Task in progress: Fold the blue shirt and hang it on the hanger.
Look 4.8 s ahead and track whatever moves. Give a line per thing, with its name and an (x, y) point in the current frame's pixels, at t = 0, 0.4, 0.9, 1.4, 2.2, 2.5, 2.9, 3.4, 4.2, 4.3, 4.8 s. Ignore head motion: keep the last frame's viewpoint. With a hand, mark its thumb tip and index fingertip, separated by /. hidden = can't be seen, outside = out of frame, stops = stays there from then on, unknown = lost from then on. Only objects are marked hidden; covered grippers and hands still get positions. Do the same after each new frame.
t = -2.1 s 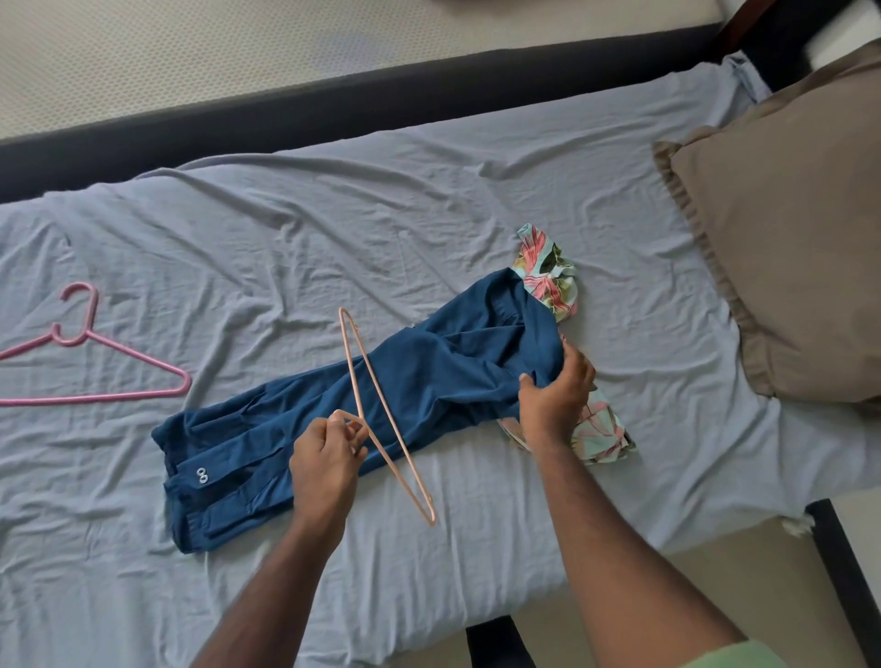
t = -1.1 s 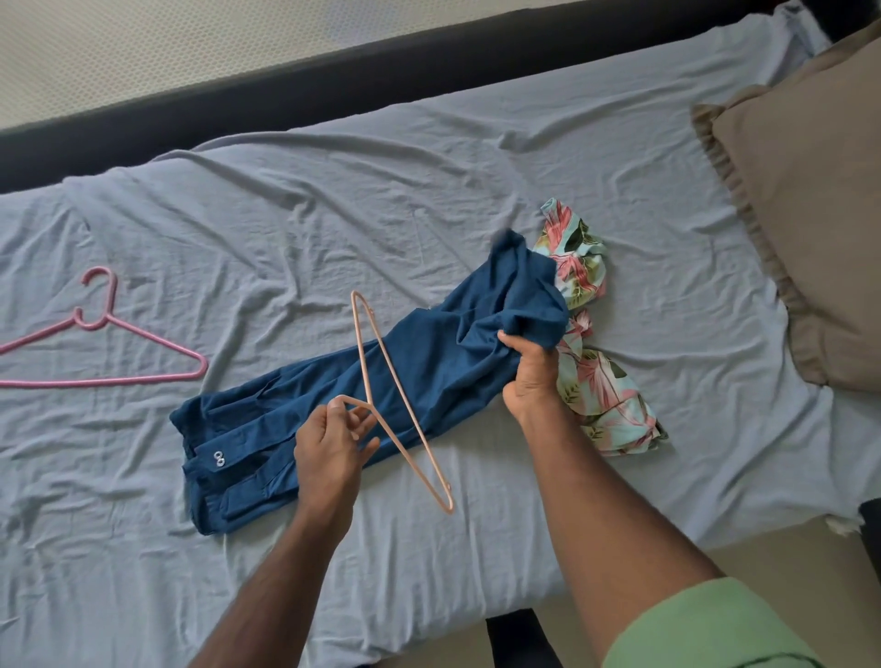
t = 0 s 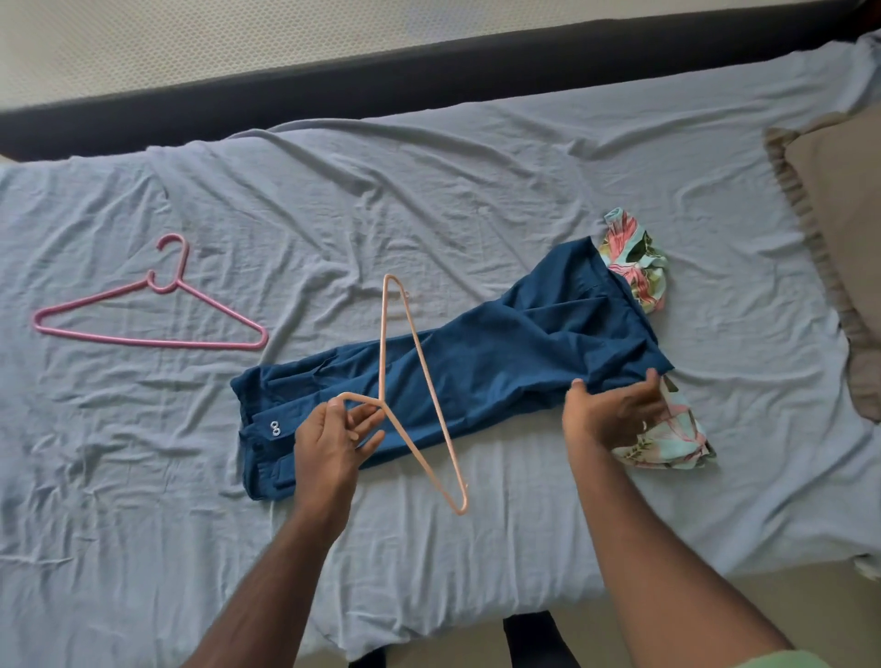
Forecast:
blue shirt: (454, 369) (454, 369) (454, 369) (454, 369) (501, 341) (527, 326) (528, 333) (515, 347) (590, 336) stops
peach plastic hanger: (410, 397) (237, 444) (169, 466) stops
left hand: (334, 398)/(362, 405) (109, 488)/(131, 498) (120, 502)/(113, 502) (229, 455)/(237, 445) (423, 339)/(404, 314) (587, 316)/(568, 268) (574, 315)/(541, 282) (574, 283)/(573, 288) (414, 373)/(418, 380) (343, 406)/(348, 412) (78, 536)/(53, 545)
right hand: (576, 382)/(647, 377) (359, 456)/(357, 421) (262, 511)/(255, 426) (281, 479)/(246, 417) (429, 342)/(418, 327) (605, 309)/(595, 296) (633, 310)/(661, 312) (644, 325)/(648, 327) (443, 373)/(439, 364) (385, 401)/(376, 394) (199, 482)/(207, 462)

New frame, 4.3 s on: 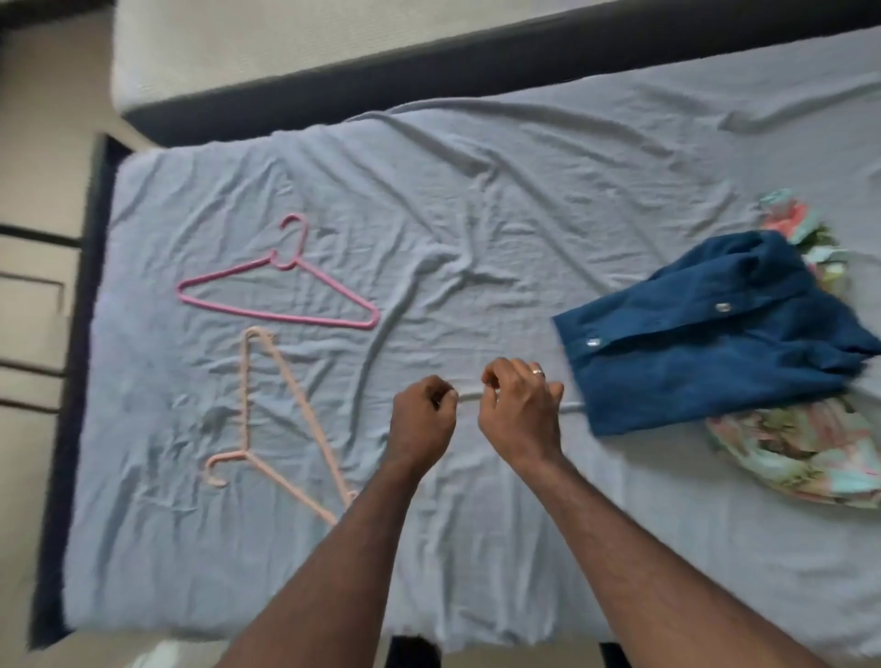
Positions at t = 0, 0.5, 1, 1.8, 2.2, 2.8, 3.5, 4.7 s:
blue shirt: (716, 337) (716, 337) (716, 337) (705, 329) (657, 351) (531, 376) (512, 384) outside
peach plastic hanger: (282, 434) (282, 434) (280, 423) (500, 376) (517, 370) (476, 382) (518, 365) hidden
left hand: (451, 395)/(456, 402) (198, 496)/(176, 502) (182, 459)/(206, 471) (433, 362)/(449, 384) (452, 353)/(466, 377) (435, 347)/(451, 379) (505, 401)/(528, 354) unknown
right hand: (495, 393)/(488, 384) (303, 457)/(310, 439) (321, 448)/(325, 442) (547, 389)/(601, 328) (561, 372)/(573, 320) (446, 357)/(438, 376) (516, 376)/(501, 393) unknown

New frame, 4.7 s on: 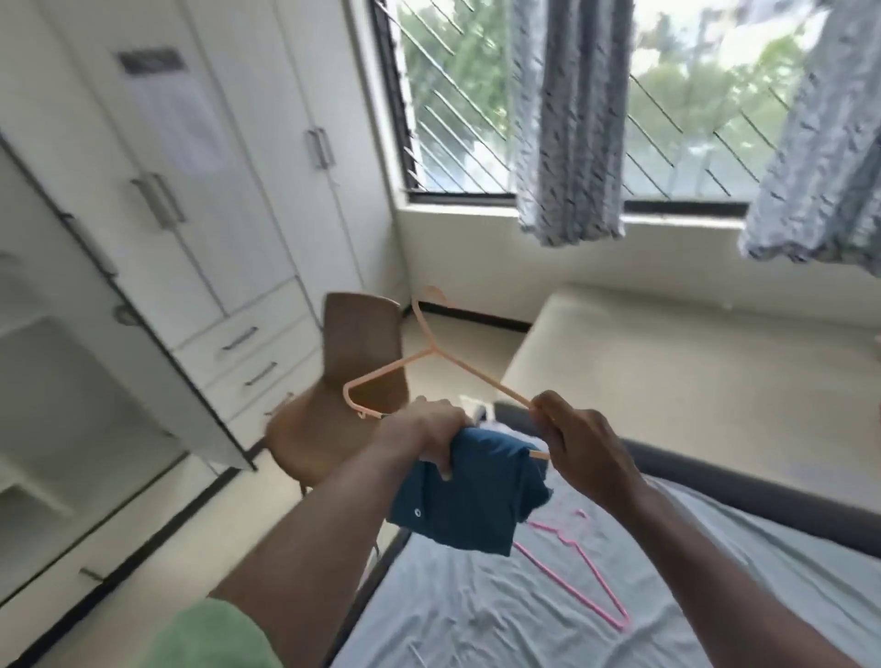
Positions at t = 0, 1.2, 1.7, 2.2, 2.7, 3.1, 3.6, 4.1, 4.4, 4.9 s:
blue shirt: (472, 489) outside outside outside outside outside outside outside outside outside
peach plastic hanger: (440, 393) hidden outside outside outside outside outside outside outside outside
left hand: (454, 478)/(469, 442) outside outside outside outside outside outside outside outside outside
right hand: (538, 409)/(545, 421) outside outside outside outside outside outside outside outside outside

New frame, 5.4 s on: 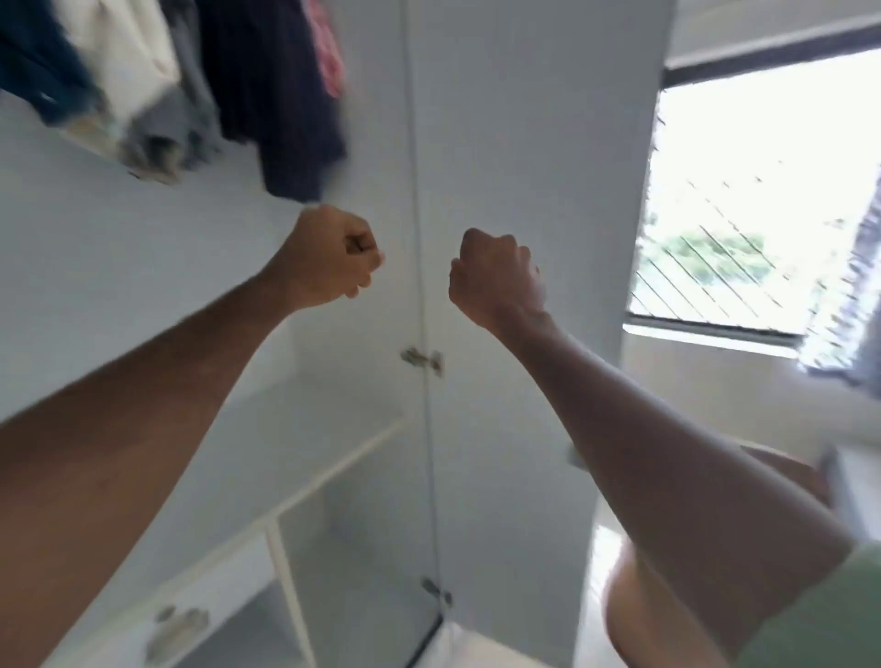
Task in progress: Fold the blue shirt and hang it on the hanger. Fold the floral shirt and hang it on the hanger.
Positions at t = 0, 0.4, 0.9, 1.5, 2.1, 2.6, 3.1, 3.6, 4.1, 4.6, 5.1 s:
left hand: (371, 260)/(367, 273) outside unknown
right hand: (465, 264)/(472, 261) outside unknown

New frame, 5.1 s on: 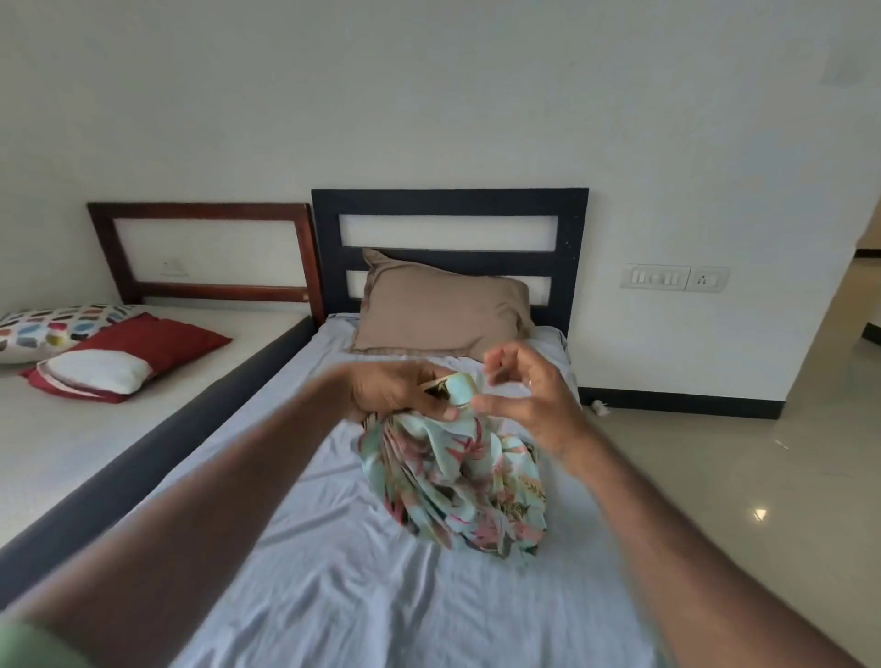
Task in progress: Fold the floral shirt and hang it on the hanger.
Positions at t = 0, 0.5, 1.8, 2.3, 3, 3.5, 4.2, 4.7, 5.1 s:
floral shirt: (454, 468) (453, 348) (385, 266) (321, 235) (371, 645) outside outside outside outside
left hand: (455, 423)/(464, 422) (409, 199)/(408, 195) outside unknown
right hand: (471, 403)/(480, 368) (547, 261)/(555, 267) (627, 18)/(626, 71) outside (494, 568)/(503, 547) (506, 631)/(517, 649) (535, 611)/(529, 607) (533, 605)/(544, 612) (535, 596)/(548, 607)

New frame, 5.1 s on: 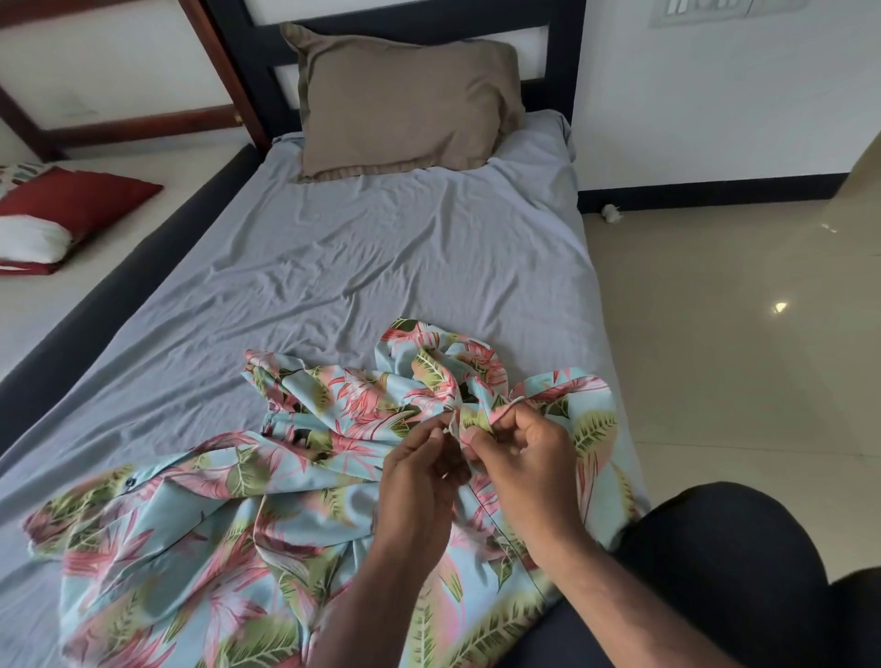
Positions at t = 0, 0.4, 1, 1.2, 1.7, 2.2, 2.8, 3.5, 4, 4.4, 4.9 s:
floral shirt: (337, 512) (339, 516) (349, 522) (344, 523) (346, 525) (352, 525) (348, 517) (347, 511) (346, 509) (347, 510) (355, 513)
left hand: (447, 439)/(467, 430) (440, 428)/(443, 440) (457, 426)/(467, 429) (456, 427)/(464, 428) (454, 426)/(470, 443) (448, 422)/(465, 447) (453, 430)/(476, 407) (460, 428)/(463, 408) (459, 433)/(465, 416) (453, 450)/(468, 444) (455, 418)/(461, 431)
right hand: (468, 429)/(480, 441) (476, 428)/(492, 442) (471, 434)/(468, 441) (477, 427)/(465, 436) (467, 434)/(462, 435) (465, 434)/(468, 444) (463, 431)/(485, 394) (502, 395)/(508, 404) (492, 429)/(496, 391) (480, 442)/(492, 406) (473, 426)/(496, 415)

